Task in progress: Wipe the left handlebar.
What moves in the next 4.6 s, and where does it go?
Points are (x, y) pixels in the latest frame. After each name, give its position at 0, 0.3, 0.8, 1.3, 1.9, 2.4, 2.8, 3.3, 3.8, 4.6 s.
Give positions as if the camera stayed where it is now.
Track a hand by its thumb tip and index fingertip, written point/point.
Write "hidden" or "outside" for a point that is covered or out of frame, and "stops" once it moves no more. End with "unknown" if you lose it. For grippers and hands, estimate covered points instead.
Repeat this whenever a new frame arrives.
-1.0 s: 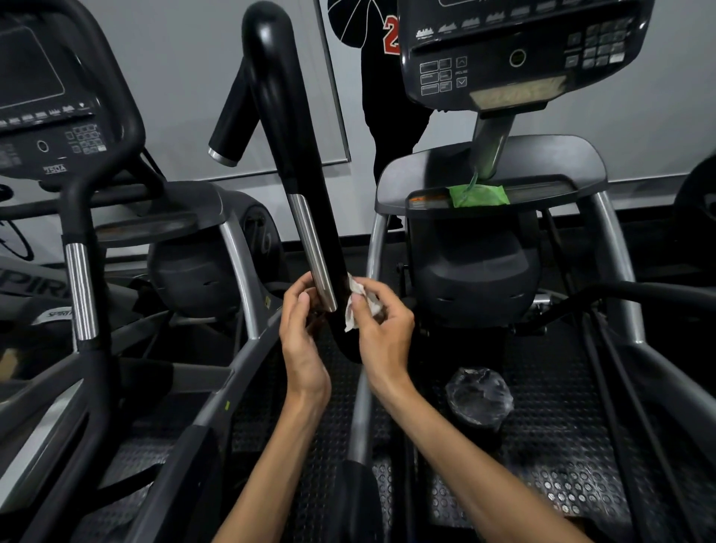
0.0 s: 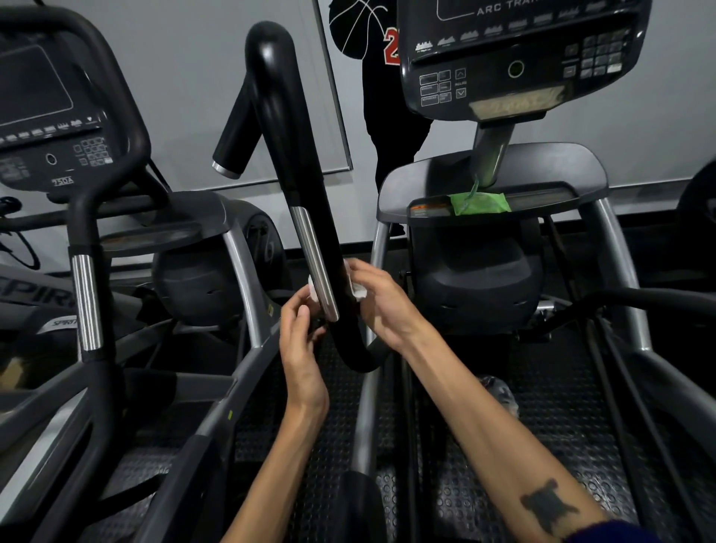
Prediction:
white wet wipe: (355, 290) (355, 285) (363, 303) (357, 306) (360, 318) (365, 312) (354, 322) (356, 317) (350, 315) (349, 315)
left hand: (306, 303)/(316, 283) (304, 304)/(316, 287) (300, 305)/(308, 290) (295, 306)/(308, 288) (300, 304)/(315, 292) (305, 305)/(324, 292) (310, 304)/(330, 292) stops
right hand: (342, 276)/(326, 273) (339, 269)/(319, 271) (344, 285)/(331, 293) (339, 284)/(318, 297) (347, 292)/(328, 303) (363, 294)/(348, 288) (354, 308)/(353, 298) (357, 302)/(351, 289) (352, 310)/(357, 289) (355, 309)/(349, 289)

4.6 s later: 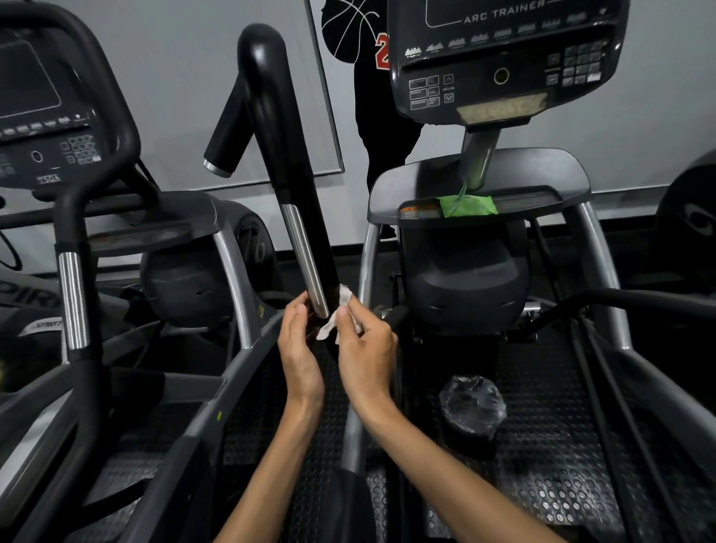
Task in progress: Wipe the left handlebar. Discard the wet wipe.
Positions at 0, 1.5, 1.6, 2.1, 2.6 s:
white wet wipe: (339, 312) (472, 378) (482, 366) (497, 367) (486, 387)
left hand: (300, 308)/(319, 293) (466, 377)/(480, 371) (475, 371)/(486, 366) (490, 369)/(498, 364) (465, 385)/(469, 379)
right hand: (344, 306)/(339, 287) (466, 378)/(469, 355) (478, 373)/(477, 352) (495, 374)/(497, 366) (485, 386)/(491, 375)

